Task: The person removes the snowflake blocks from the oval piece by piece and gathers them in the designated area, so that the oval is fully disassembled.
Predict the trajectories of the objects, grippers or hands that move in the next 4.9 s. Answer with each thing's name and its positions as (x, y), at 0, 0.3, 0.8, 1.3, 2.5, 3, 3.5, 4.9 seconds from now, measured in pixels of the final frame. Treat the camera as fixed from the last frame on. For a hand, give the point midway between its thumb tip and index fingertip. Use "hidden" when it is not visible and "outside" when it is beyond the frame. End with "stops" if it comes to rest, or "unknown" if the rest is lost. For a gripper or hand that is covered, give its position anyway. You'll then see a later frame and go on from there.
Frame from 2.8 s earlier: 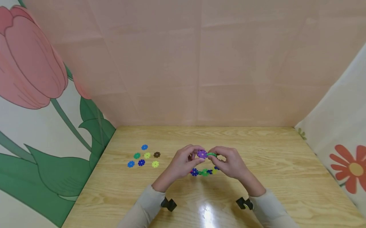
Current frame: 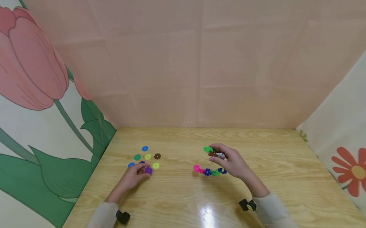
bright green snowflake block: (208, 149) (208, 149) (207, 150) (205, 151) (200, 153) stops
left hand: (156, 170) (154, 171) (154, 173) (154, 174) (196, 155) (206, 154) stops

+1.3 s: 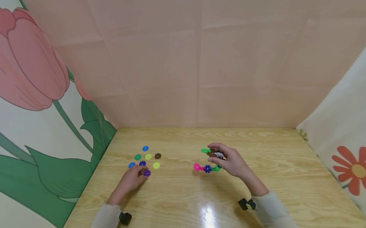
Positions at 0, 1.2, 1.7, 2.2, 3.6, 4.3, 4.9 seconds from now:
left hand: (154, 174) (197, 155) (206, 154) (210, 154) stops

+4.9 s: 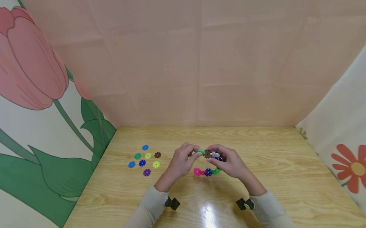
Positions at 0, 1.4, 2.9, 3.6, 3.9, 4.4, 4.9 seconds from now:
bright green snowflake block: (201, 151) (201, 151) (196, 156) (180, 153) (167, 151) (149, 149) (136, 150)
left hand: (208, 154) (209, 152) (205, 156) (189, 154) (176, 151) (157, 148) (144, 150)

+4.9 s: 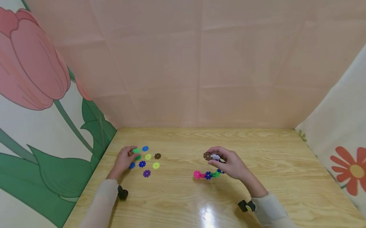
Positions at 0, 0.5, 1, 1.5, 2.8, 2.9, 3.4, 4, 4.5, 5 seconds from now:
left hand: (144, 151) (138, 153) (137, 154) (142, 148) (189, 147) (192, 148) (205, 153) (212, 158) stops

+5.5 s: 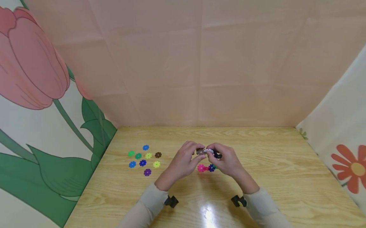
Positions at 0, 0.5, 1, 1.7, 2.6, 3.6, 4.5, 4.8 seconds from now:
curved chain of multicolored snowflake blocks: (215, 165) (214, 163) (225, 162) (224, 165) (221, 165) (219, 165) stops
brown snowflake block: (201, 151) (200, 149) (191, 148) (170, 144) (156, 144) stops
white snowflake block: (209, 151) (208, 149) (219, 145) (218, 148) (216, 150) (211, 149) (209, 148) (206, 150)
left hand: (212, 153) (211, 151) (201, 149) (180, 145) (166, 145) (165, 145) (187, 141) (196, 145)
right hand: (213, 153) (213, 151) (224, 148) (223, 150) (221, 152) (217, 152) stops

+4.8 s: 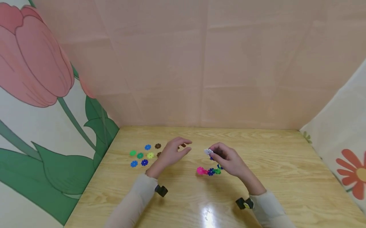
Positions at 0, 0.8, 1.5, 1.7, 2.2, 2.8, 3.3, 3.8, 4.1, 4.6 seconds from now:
white snowflake block: (209, 151) (205, 155) (203, 152) (202, 152) (201, 150) (202, 150) (202, 150) (200, 150) stops
left hand: (199, 146) (213, 157) (210, 153) (211, 153) (210, 152) (211, 151) (212, 152) (210, 151) stops

